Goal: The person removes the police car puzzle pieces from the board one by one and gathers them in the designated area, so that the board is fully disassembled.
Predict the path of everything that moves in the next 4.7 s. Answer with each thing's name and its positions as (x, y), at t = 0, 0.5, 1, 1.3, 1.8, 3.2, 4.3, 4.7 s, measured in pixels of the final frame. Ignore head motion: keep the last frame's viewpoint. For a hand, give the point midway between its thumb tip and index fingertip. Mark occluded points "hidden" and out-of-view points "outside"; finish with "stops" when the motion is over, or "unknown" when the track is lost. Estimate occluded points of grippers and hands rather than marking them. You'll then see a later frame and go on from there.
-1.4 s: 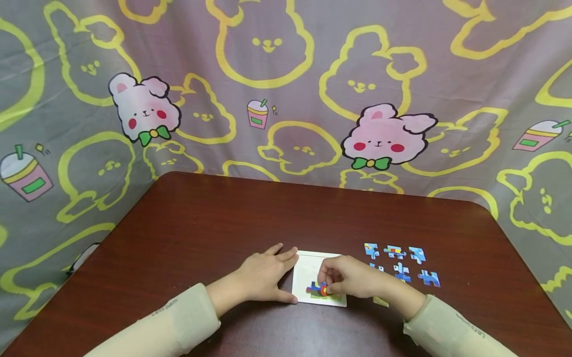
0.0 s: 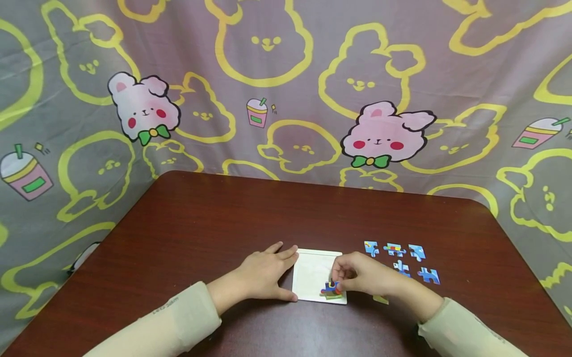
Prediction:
blue, red and green edge puzzle piece: (331, 291) (345, 292) (359, 291) (371, 290) (392, 289) (409, 295) stops
right hand: (336, 287) (350, 288) (364, 288) (377, 286) (400, 286) (410, 285) (353, 270) (336, 278)

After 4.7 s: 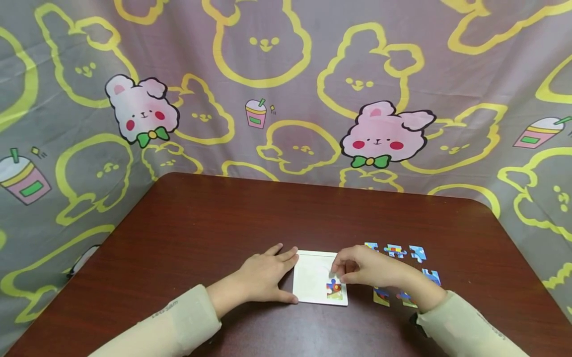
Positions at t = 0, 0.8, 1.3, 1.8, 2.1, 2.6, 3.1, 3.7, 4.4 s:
blue, red and yellow corner puzzle piece: (334, 290) (334, 290) (334, 289) (334, 289) (333, 288) (338, 288) (353, 289) (379, 290) hidden
right hand: (336, 280) (330, 291) (331, 292) (329, 290) (329, 290) (333, 287) (348, 288) (374, 287) unknown

